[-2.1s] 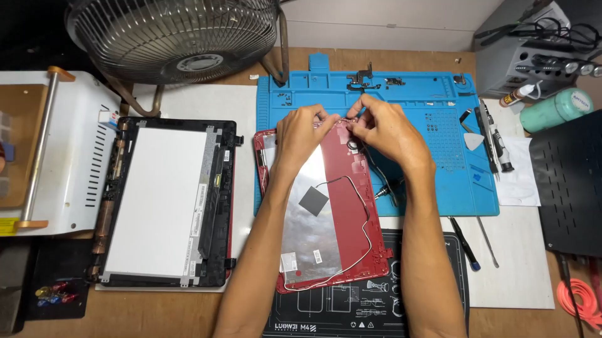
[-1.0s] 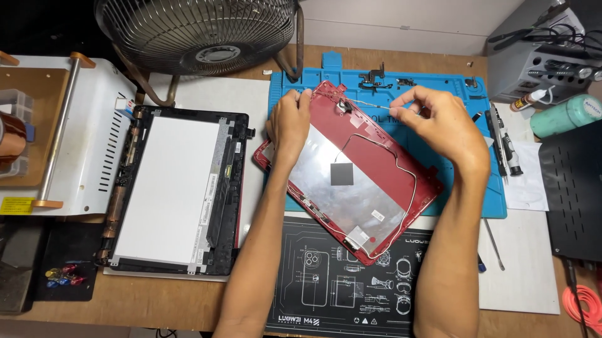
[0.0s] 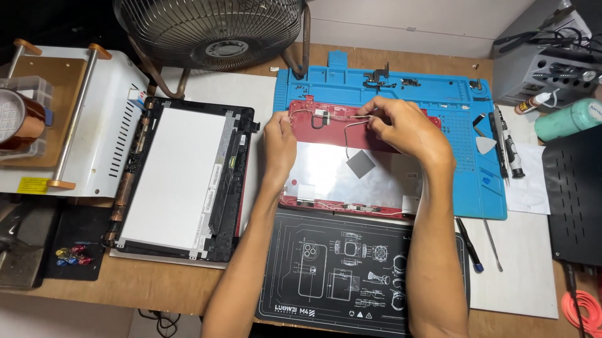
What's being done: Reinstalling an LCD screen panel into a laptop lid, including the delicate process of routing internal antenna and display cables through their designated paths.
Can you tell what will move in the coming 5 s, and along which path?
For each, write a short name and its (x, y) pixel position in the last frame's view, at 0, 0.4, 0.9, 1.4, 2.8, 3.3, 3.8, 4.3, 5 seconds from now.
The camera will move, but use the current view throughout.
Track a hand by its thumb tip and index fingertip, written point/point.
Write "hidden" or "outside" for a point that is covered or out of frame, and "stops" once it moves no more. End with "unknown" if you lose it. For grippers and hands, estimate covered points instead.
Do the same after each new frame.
red laptop lid: (357, 161) (368, 177) (369, 182) (377, 186) stops
display and antenna cable bundle: (362, 122) (352, 152) (354, 162) (361, 170) (399, 146) stops
left hand: (282, 121)/(296, 122) (291, 143)/(302, 140) (293, 148)/(305, 136) (300, 153)/(312, 138) (301, 156)/(311, 147) (302, 156)/(311, 147) (302, 155)/(310, 147) stops
right hand: (370, 122)/(361, 118) (337, 138)/(345, 129) (317, 142)/(319, 134) (315, 140)/(311, 132) (312, 144)/(318, 142) (309, 151)/(312, 148) (308, 153)/(312, 149) (313, 141)/(313, 137) (313, 142)/(312, 137)

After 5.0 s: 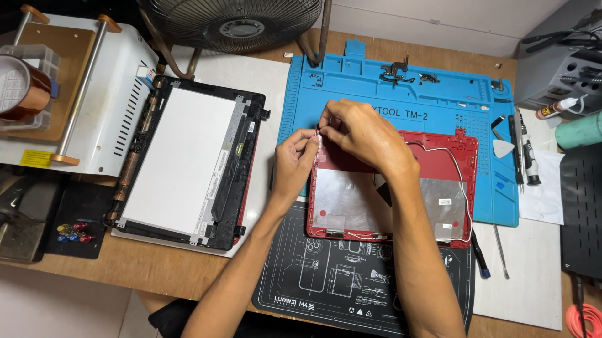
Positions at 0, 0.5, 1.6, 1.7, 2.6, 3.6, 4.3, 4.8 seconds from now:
display and antenna cable bundle: (414, 143) (415, 146) (371, 169) (368, 163) stops
left hand: (314, 143)/(324, 137) (313, 140)/(319, 144) (314, 141)/(317, 147) (313, 142)/(317, 146) (314, 143)/(316, 147) (315, 141)/(316, 146) (324, 145)/(319, 144) (322, 146)/(325, 128)
right hand: (327, 134)/(326, 129) (331, 149)/(331, 137) (325, 130)/(328, 133) (329, 123)/(333, 128) (343, 121)/(339, 125) (335, 150)/(338, 143) (337, 142)/(339, 137) (334, 137)/(338, 131)

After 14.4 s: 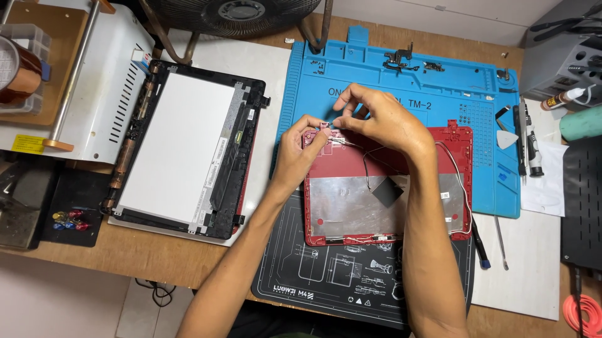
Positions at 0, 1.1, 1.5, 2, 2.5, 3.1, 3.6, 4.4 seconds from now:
red laptop lid: (388, 184) (400, 148) (411, 132) (429, 102) (432, 114) (407, 135) (397, 158) (414, 143)
display and antenna cable bundle: (376, 148) (378, 110) (375, 94) (384, 81) (390, 88) (367, 129) (373, 186) (399, 180)
left hand: (329, 131)/(330, 129) (307, 118)/(307, 117) (307, 119)/(305, 117) (333, 139)/(336, 106) (346, 161)/(347, 105) (301, 121)/(333, 109) (281, 111)/(324, 122) (324, 136)/(330, 122)
right hand: (338, 125)/(337, 111) (467, 52)/(464, 56) (533, 68)/(538, 83) (478, 117)/(487, 140) (490, 110)/(510, 100) (466, 103)/(465, 81) (440, 108)/(420, 87) (423, 76)/(410, 59)

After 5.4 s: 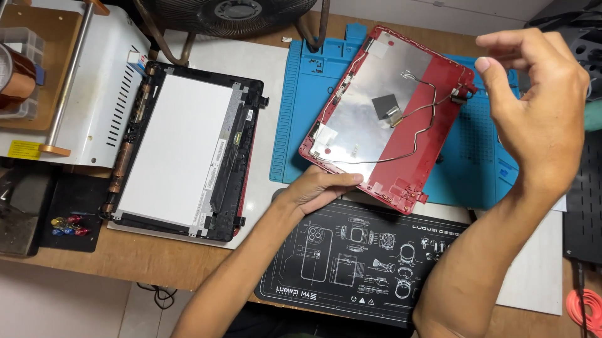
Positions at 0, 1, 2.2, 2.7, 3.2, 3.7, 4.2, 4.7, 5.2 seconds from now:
red laptop lid: (388, 118) (369, 106) (383, 120) (396, 118) (405, 125) (408, 129) (406, 121) (407, 119) (402, 115)
display and antenna cable bundle: (419, 133) (401, 118) (416, 134) (426, 132) (436, 136) (440, 138) (440, 130) (441, 132) (439, 125)
left hand: (358, 181)/(358, 173) (357, 173)/(359, 169) (341, 141)/(373, 139) (327, 130)/(364, 129) (345, 137)/(362, 132) (351, 127)/(357, 141) (351, 140)/(358, 139) (355, 142)/(361, 139) (350, 138)/(357, 134)
right hand: (487, 63)/(481, 43) (476, 69)/(469, 51) (473, 71)/(467, 55) (472, 69)/(465, 52) (362, 154)/(362, 149) (357, 165)/(363, 161) (356, 167)/(360, 163) (348, 176)/(362, 165) (360, 178)/(358, 171)

